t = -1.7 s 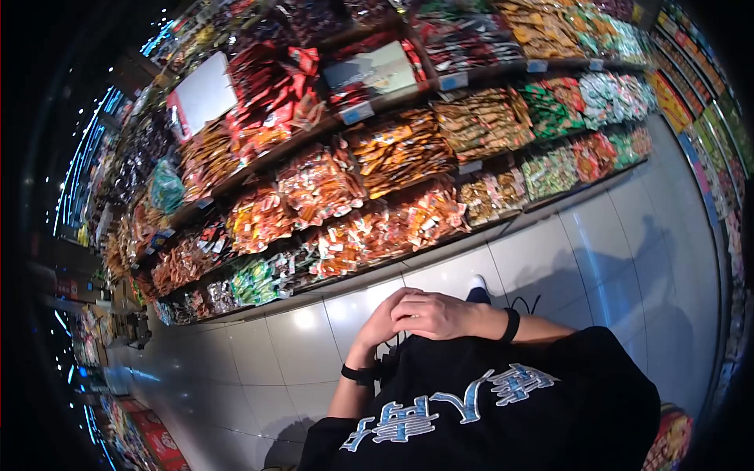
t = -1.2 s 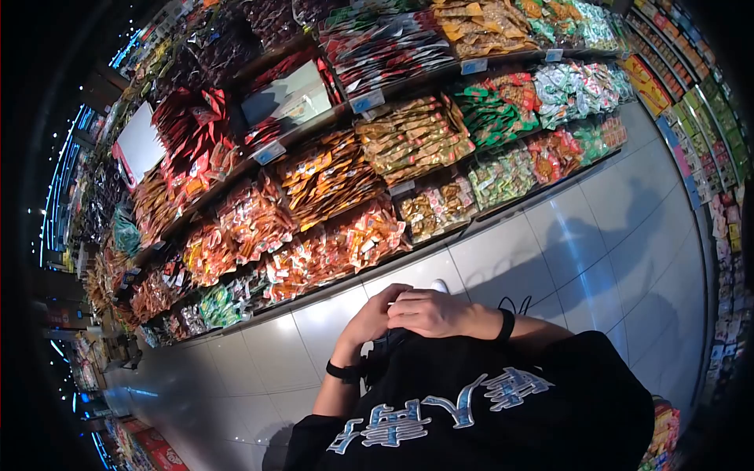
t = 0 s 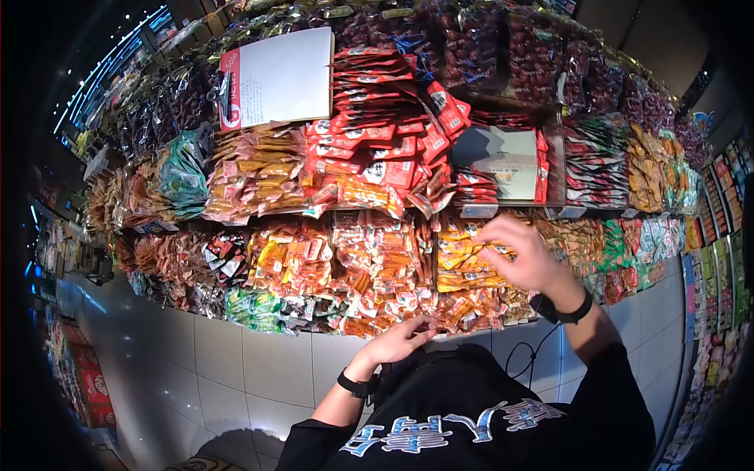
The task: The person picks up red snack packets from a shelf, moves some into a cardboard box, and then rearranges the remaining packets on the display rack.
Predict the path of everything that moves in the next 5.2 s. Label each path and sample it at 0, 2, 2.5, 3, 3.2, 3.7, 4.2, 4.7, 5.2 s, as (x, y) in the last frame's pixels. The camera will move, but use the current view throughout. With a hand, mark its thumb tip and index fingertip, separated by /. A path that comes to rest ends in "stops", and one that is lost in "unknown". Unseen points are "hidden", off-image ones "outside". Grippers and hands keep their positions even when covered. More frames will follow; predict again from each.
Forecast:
small stack of red snack packets: (371, 64) hidden (405, 32) (461, 287) (505, 296) (559, 305) (565, 313) (519, 271) (535, 219)

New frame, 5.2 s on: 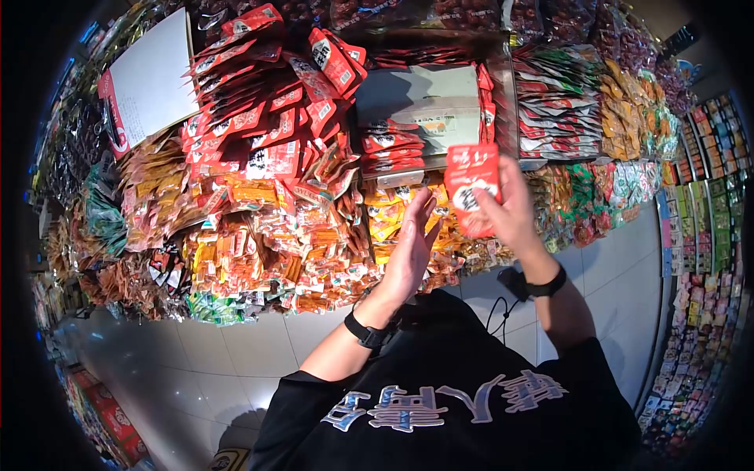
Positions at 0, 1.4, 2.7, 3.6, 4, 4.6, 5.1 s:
small stack of red snack packets: (474, 188) (454, 149) hidden hidden hidden hidden hidden
bunch of red snack packets: (239, 47) (239, 47) (225, 53) (221, 52) (223, 35) (310, 135) (399, 221)
left hand: (407, 220)/(428, 191) (442, 281)/(468, 255) (288, 310)/(303, 294) (283, 310)/(294, 295) (295, 305)/(308, 292) (308, 311)/(305, 268) (392, 244)/(408, 225)
right hand: (473, 187)/(482, 161) (473, 133)/(471, 136) (217, 65)/(225, 35) (229, 48)/(209, 34) (238, 35)/(224, 9) (321, 174)/(308, 128) (427, 251)/(441, 201)

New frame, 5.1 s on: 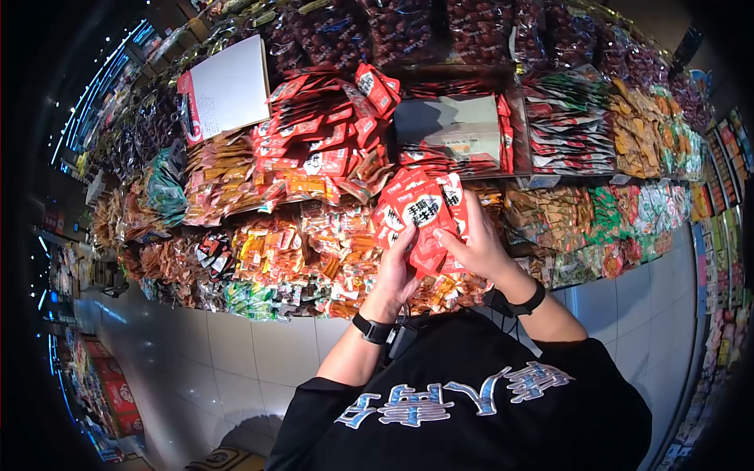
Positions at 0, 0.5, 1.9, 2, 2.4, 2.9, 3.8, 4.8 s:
bunch of red snack packets: (421, 214) (465, 211) (412, 197) (413, 198) (416, 196) (414, 195) (415, 193) (425, 187)
left hand: (411, 225)/(426, 216) (451, 216)/(455, 209) (408, 201)/(408, 191) (410, 202)/(408, 192) (414, 202)/(413, 190) (411, 202)/(410, 191) (412, 199)/(409, 188) (404, 194)/(413, 183)
right hand: (438, 232)/(451, 193) (483, 215)/(482, 197) (488, 146)/(476, 130) (487, 145)/(476, 131) (474, 146)/(469, 133) (500, 116)/(492, 115) (480, 132)/(475, 127) (437, 194)/(442, 166)

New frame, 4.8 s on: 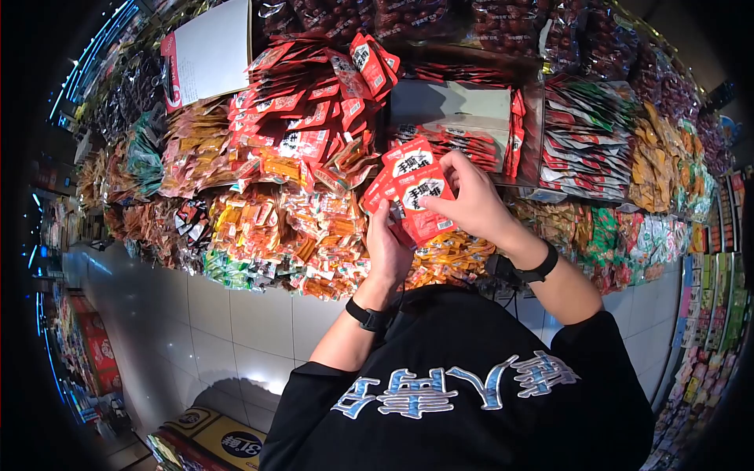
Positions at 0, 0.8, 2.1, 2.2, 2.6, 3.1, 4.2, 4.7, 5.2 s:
bunch of red snack packets: (411, 191) (391, 208) (460, 96) (463, 123) (466, 130) hidden hidden hidden hidden
red snack packet: (372, 64) (372, 64) (372, 64) (372, 64) (372, 64) (372, 64) (366, 55) (438, 66) (459, 116)
left hand: (385, 196)/(399, 183) (370, 201)/(382, 184) (403, 198)/(399, 178) (407, 202)/(404, 180) (411, 205)/(412, 185) (415, 210)/(417, 190) (330, 255)/(338, 243) (321, 252)/(332, 243) (349, 257)/(359, 249)
right hand: (424, 201)/(436, 168) (423, 131)/(419, 110) (469, 114)/(468, 98) (471, 128)/(469, 114) (460, 140)/(450, 122) (420, 125)/(414, 110) (361, 72)/(386, 56) (440, 80)/(452, 54) (471, 132)/(467, 107)

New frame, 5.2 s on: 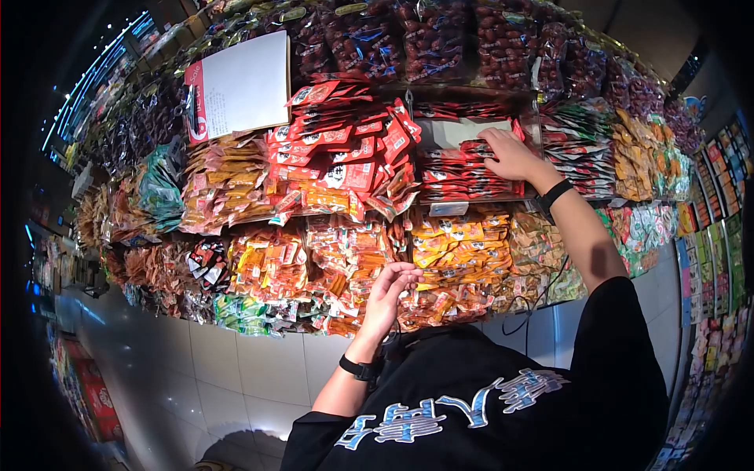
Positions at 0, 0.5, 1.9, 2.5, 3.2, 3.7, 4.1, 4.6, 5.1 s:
fanned bunch of red snack packets: (329, 98) (329, 98) (329, 98) (329, 98) (320, 98) (326, 87) (388, 61) (433, 63) (397, 242)
left hand: (405, 275)/(412, 267) (451, 277)/(455, 269) (377, 273)/(386, 266) (351, 282)/(359, 275) (328, 289)/(335, 282) (329, 289)/(336, 282) (340, 284)/(347, 276) (354, 282)/(359, 272) (358, 259)/(393, 234)
right hand: (488, 159)/(482, 138) (490, 139)/(486, 134) (469, 138)/(465, 135) (425, 95)/(435, 92) (324, 100)/(311, 81) (339, 84)/(323, 66) (398, 60)/(397, 58) (444, 66)/(437, 61) (415, 245)/(405, 240)

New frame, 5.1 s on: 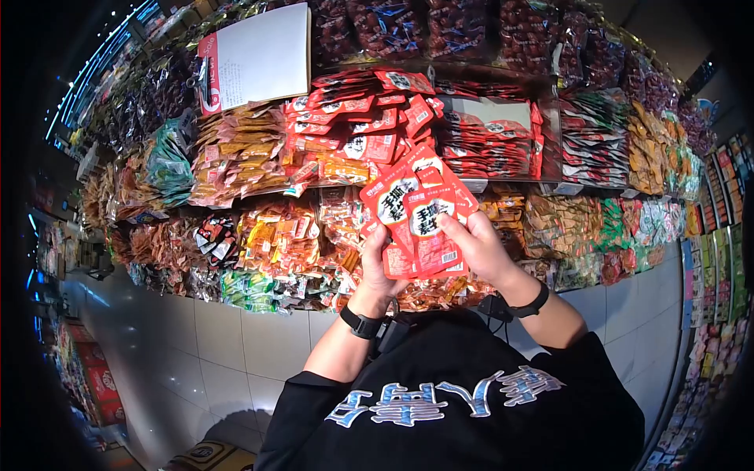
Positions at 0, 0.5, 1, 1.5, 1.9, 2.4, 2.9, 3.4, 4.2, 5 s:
fanned bunch of red snack packets: (418, 214) (476, 219) (511, 222) (499, 223) (458, 221) (408, 207) (403, 186) (388, 179) stops
left hand: (382, 228)/(416, 205) (479, 234)/(474, 213) (522, 238)/(505, 215) (512, 240)/(499, 219) (467, 226)/(455, 211) (421, 209)/(396, 192) (401, 184)/(386, 174) (402, 185)/(382, 174) (402, 191)/(387, 180) (399, 192)/(379, 180)
right hand: (440, 217)/(429, 211) (508, 226)/(518, 202) (552, 231)/(547, 226) (555, 198)/(545, 191) (497, 220)/(494, 206) (455, 218)/(450, 201) (445, 207)/(439, 188) (508, 116)/(500, 93) (518, 103)/(514, 107) (473, 120)/(506, 95)

